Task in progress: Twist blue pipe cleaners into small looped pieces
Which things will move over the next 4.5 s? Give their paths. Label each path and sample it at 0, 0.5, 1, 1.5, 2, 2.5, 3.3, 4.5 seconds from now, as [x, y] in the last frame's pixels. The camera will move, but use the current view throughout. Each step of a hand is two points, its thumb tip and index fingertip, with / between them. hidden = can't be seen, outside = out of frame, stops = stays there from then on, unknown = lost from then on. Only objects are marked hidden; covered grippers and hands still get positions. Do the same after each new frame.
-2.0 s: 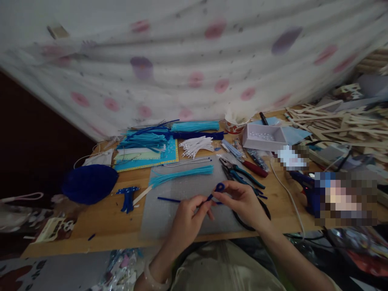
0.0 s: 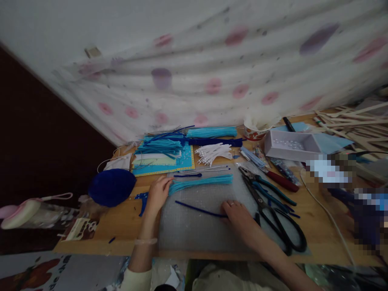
dark blue pipe cleaner: [209, 213] [209, 213] [209, 213] [209, 213] [219, 213] [252, 215] hidden hidden
left hand: [169, 178]/[174, 177] [184, 176]/[184, 171] [184, 178]/[184, 173] [186, 177]/[186, 172] [195, 194]/[199, 185] [202, 210]/[208, 205] [244, 230]/[236, 215] [250, 223]/[260, 231]
right hand: [225, 216]/[222, 212] [224, 214]/[221, 216] [225, 215]/[222, 218] [226, 215]/[222, 219] [227, 213]/[224, 217] [244, 203]/[241, 211] [282, 191]/[275, 192] [298, 194]/[288, 194]

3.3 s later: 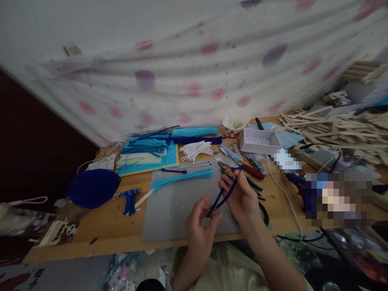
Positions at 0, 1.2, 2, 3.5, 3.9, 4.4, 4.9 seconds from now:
dark blue pipe cleaner: [226, 194] [234, 190] [232, 196] [234, 188] [238, 201] [240, 198] [237, 196]
left hand: [217, 212]/[211, 200] [220, 204]/[229, 211] [217, 213]/[225, 219] [214, 208]/[224, 217] [235, 219]/[239, 234] [237, 223]/[241, 233] [237, 226]/[238, 232]
right hand: [240, 172]/[237, 175] [250, 173]/[245, 175] [246, 181]/[233, 183] [235, 183]/[238, 184] [235, 178]/[243, 182] [237, 175]/[243, 181] [234, 178]/[240, 184]

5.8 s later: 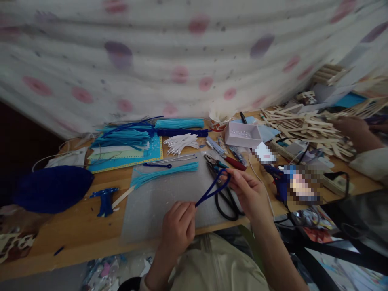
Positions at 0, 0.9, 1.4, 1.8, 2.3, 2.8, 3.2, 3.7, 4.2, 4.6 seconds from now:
dark blue pipe cleaner: [212, 189] [200, 188] [213, 196] [214, 196] [218, 199] [220, 193] [218, 191] [220, 193] [220, 200] [221, 194]
left hand: [194, 211]/[200, 208] [183, 213]/[192, 207] [192, 217]/[203, 203] [190, 218]/[200, 206] [198, 219]/[206, 210] [203, 214]/[203, 205] [200, 206]/[199, 199] [194, 206]/[197, 200] [189, 215]/[196, 213] [191, 202]/[194, 201]
right hand: [234, 173]/[228, 172] [249, 175]/[241, 179] [229, 180]/[220, 182] [226, 185]/[223, 178] [228, 186]/[225, 179] [232, 178]/[230, 172] [232, 180]/[231, 174] [237, 185]/[239, 182] [238, 190]/[242, 187] [240, 189]/[244, 184]

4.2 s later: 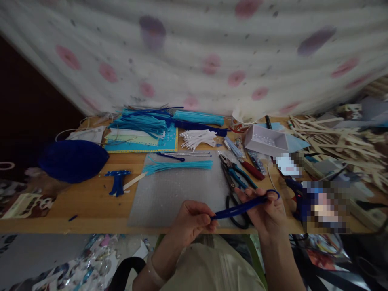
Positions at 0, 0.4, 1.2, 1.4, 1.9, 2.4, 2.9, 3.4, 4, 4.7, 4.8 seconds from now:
dark blue pipe cleaner: [244, 208] [245, 201] [240, 206] [239, 207] [238, 204] [243, 191] [243, 195] [237, 193] [242, 200] stops
left hand: [209, 217]/[212, 215] [210, 203]/[211, 201] [206, 208]/[205, 201] [207, 207]/[203, 201] [204, 204]/[202, 204] [209, 195]/[207, 195] [212, 198]/[210, 200] [209, 196]/[205, 198] [210, 204]/[208, 205] [205, 202]/[205, 205] [205, 200]/[205, 203]
right hand: [267, 202]/[270, 200] [270, 202]/[274, 197] [266, 208]/[271, 203] [266, 207]/[270, 203] [261, 205]/[264, 199] [217, 203]/[217, 191] [229, 195]/[233, 190] [252, 189]/[257, 188] [260, 195]/[267, 186] [263, 193]/[272, 188] [266, 196]/[277, 189]

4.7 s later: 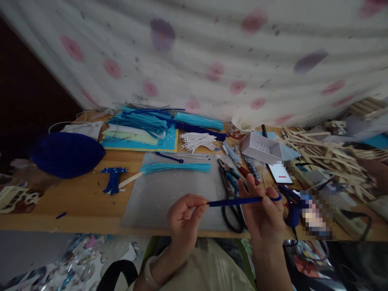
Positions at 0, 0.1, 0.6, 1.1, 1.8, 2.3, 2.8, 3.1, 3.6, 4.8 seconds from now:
dark blue pipe cleaner: [242, 200] [244, 201] [250, 205] [250, 207] [236, 199] [227, 201] [223, 196] [222, 198] [222, 200] [234, 208]
left hand: [206, 203]/[206, 206] [206, 201]/[206, 204] [209, 206]/[207, 208] [213, 213]/[219, 213] [202, 209]/[202, 194] [227, 203]/[234, 198] [228, 195]/[232, 190] [230, 195]/[234, 193] [232, 200]/[237, 196] [231, 204]/[232, 207]
right hand: [262, 197]/[270, 192] [265, 199]/[275, 193] [271, 202]/[283, 194] [271, 198]/[281, 190] [249, 193]/[256, 184] [228, 196]/[231, 186] [223, 198]/[226, 185] [224, 200]/[225, 188] [225, 204]/[227, 195] [245, 209]/[238, 210]

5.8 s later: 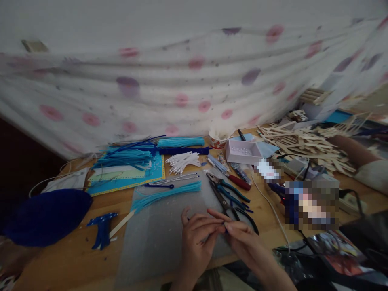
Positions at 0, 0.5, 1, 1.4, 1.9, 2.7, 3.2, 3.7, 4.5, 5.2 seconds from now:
dark blue pipe cleaner: [221, 226] [217, 242] [208, 235] [212, 243] hidden hidden [205, 250] [203, 232] [199, 209] [201, 240]
left hand: [220, 225]/[227, 231] [215, 244]/[220, 245] [200, 235]/[208, 238] [209, 238]/[213, 246] [210, 236]/[215, 243] [203, 234]/[214, 235] [213, 238]/[215, 242] [208, 233]/[209, 227] [211, 222]/[214, 215] [214, 222]/[213, 231]
right hand: [228, 227]/[222, 230] [218, 250]/[215, 254] [211, 236]/[213, 234] [217, 230]/[216, 242] [214, 225]/[217, 240] [214, 222]/[212, 233] [213, 230]/[215, 240] [213, 230]/[216, 235] [213, 204]/[218, 219] [214, 211]/[223, 225]

